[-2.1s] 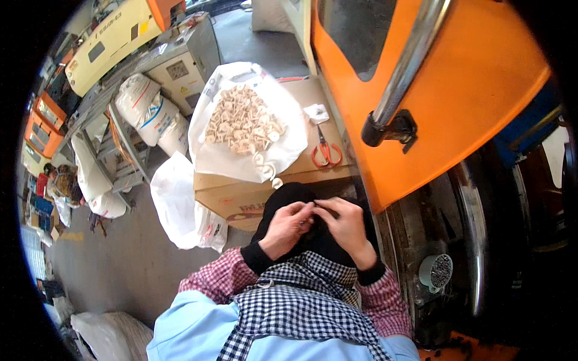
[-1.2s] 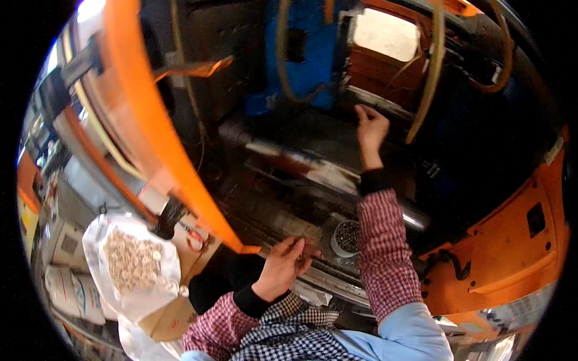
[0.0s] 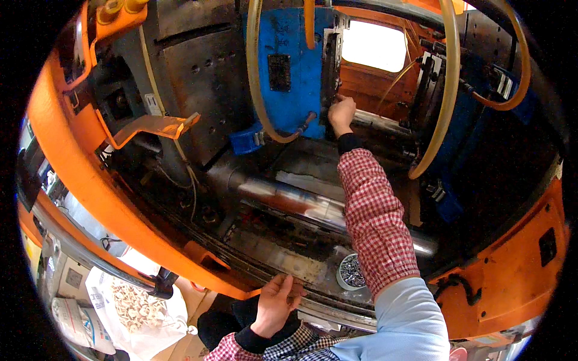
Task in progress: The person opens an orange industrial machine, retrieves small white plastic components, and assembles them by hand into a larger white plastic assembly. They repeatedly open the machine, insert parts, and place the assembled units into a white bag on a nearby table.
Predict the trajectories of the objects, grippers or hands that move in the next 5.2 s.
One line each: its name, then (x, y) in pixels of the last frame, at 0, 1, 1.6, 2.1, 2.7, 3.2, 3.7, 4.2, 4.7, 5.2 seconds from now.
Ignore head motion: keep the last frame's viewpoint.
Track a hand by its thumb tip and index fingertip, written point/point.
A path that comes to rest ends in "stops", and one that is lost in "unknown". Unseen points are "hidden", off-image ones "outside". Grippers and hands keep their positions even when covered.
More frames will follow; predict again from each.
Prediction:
left hand: (287, 277)/(298, 282) (276, 232)/(291, 240) (286, 274)/(296, 266) (285, 276)/(293, 267) (271, 250)/(296, 255) (265, 248)/(295, 249) (268, 266)/(293, 267) (272, 268)/(295, 270) (272, 273)/(290, 271) (279, 263)/(295, 254)
right hand: (334, 104)/(336, 101) (292, 239)/(293, 233) (339, 82)/(342, 82) (339, 85)/(341, 80) (285, 260)/(286, 249) (290, 233)/(288, 230) (348, 70)/(352, 68) (346, 67)/(346, 62) (346, 70)/(352, 56) (326, 126)/(325, 113)

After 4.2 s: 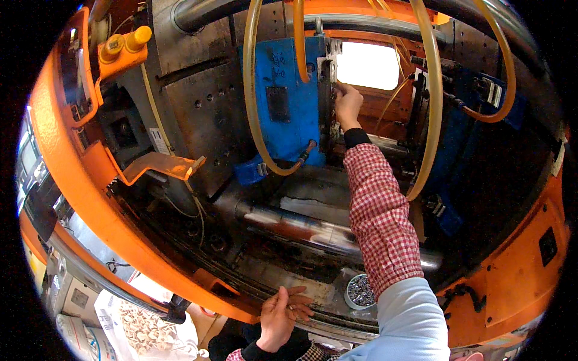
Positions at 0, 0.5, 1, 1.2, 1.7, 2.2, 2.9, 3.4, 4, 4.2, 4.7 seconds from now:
orange sliding machine door: (90, 203) (90, 203) (90, 203) (90, 203) (90, 203) (110, 199) (88, 203) (93, 209) (107, 200) (110, 199) (120, 199)
left hand: (280, 288)/(303, 289) (280, 293)/(297, 290) (287, 283)/(302, 274) (291, 287)/(299, 277) (281, 280)/(296, 265) (167, 309)/(129, 303) (153, 293)/(136, 285) (155, 291)/(138, 286) (156, 289)/(139, 283) stops
right hand: (341, 91)/(341, 86) (341, 94)/(346, 80) (325, 152)/(323, 140) (293, 285)/(290, 278) (297, 294)/(292, 284) (348, 97)/(352, 98) (336, 70)/(339, 71) (338, 82)/(334, 71) (343, 101)/(335, 87) (349, 113)/(342, 98) (343, 117)/(339, 107)

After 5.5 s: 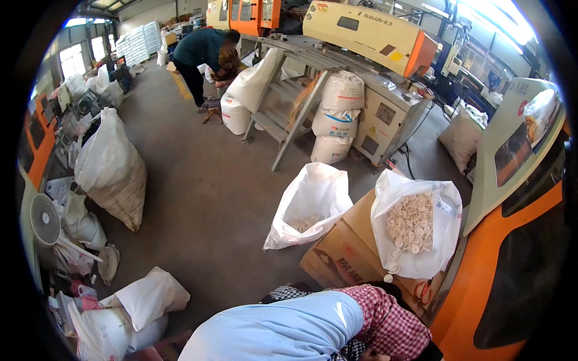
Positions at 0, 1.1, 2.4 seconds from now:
white molded plastic parts on runner: (393, 265) (393, 265) (382, 288)
right hand: (375, 333)/(378, 330) (381, 345)/(387, 341) (398, 298)/(407, 282)

